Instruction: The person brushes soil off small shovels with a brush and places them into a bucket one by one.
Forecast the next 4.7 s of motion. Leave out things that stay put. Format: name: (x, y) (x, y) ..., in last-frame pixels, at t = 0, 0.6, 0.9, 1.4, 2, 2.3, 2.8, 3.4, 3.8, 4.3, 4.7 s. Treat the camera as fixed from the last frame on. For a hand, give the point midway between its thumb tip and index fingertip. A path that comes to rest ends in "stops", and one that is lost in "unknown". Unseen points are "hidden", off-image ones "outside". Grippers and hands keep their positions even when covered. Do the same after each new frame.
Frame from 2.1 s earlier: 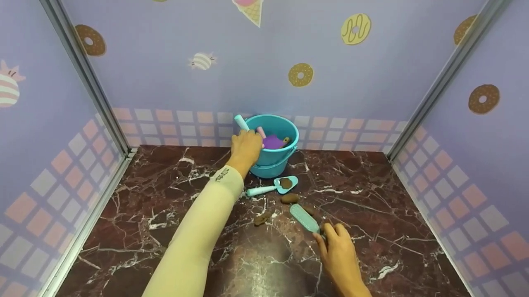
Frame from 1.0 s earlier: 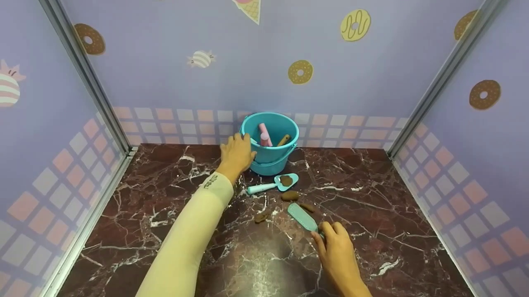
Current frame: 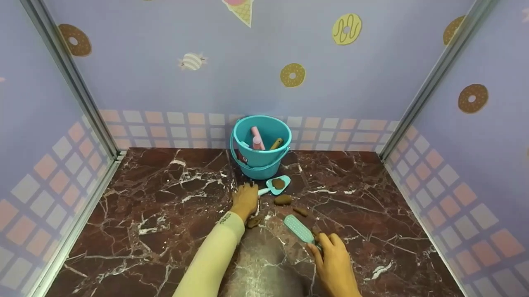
light blue toy shovel: (270, 188) (267, 189) (266, 195) (268, 216) (273, 232) (270, 240) (267, 244) (266, 245) (261, 241) (260, 244) (263, 248)
green brush: (302, 231) (300, 230) (297, 232) (292, 235) (283, 236) (282, 235) (283, 234) (286, 235) (280, 242) (287, 235) (277, 240)
brown soil clump: (279, 184) (275, 184) (274, 191) (276, 211) (285, 227) (284, 229) (281, 229) (278, 229) (275, 228) hidden hidden
left hand: (254, 188) (247, 194) (247, 200) (250, 217) (252, 233) (254, 235) (252, 239) (251, 239) (247, 239) (244, 242) (248, 245)
right hand: (309, 240) (307, 239) (305, 242) (300, 244) (291, 246) (289, 243) (292, 243) (292, 247) (290, 251) (293, 246) (285, 251)

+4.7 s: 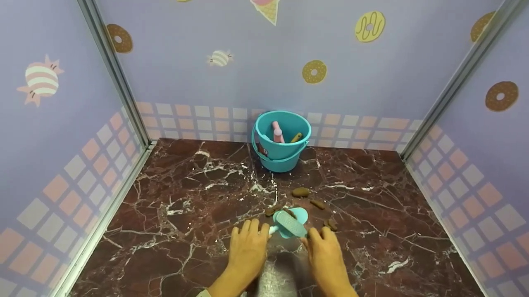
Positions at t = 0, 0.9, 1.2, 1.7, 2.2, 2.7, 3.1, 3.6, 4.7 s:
light blue toy shovel: (281, 226) (280, 226) (279, 226) (279, 226) (280, 226) (282, 223) (280, 230) (270, 226) (278, 234)
green brush: (293, 225) (292, 224) (306, 212) (304, 215) (292, 225) (289, 229) (315, 213) (304, 220) (309, 212)
left hand: (266, 228) (265, 227) (261, 226) (263, 227) (264, 226) (262, 227) (260, 231) (265, 234) (271, 241)
right hand: (301, 236) (300, 231) (310, 223) (310, 225) (301, 233) (300, 233) (321, 222) (312, 228) (312, 222)

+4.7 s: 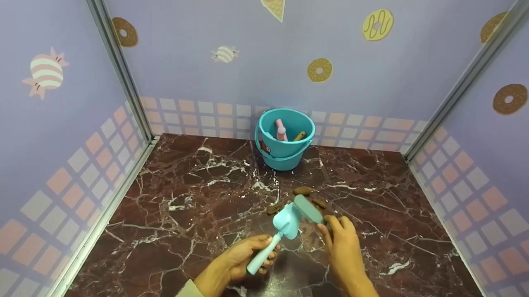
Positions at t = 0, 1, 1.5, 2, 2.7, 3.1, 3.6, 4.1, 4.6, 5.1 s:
light blue toy shovel: (279, 233) (276, 232) (278, 232) (281, 235) (284, 237) (280, 232) (261, 211) (275, 160) (283, 133) (286, 138)
green brush: (311, 211) (287, 230) (297, 222) (312, 209) (317, 209) (318, 210) (316, 212) stops
left hand: (272, 239) (270, 237) (271, 239) (271, 242) (273, 244) (270, 241) (245, 212) (261, 166) (271, 127) (280, 121)
right hand: (314, 222) (299, 235) (307, 230) (316, 222) (323, 217) (325, 219) (323, 220) stops

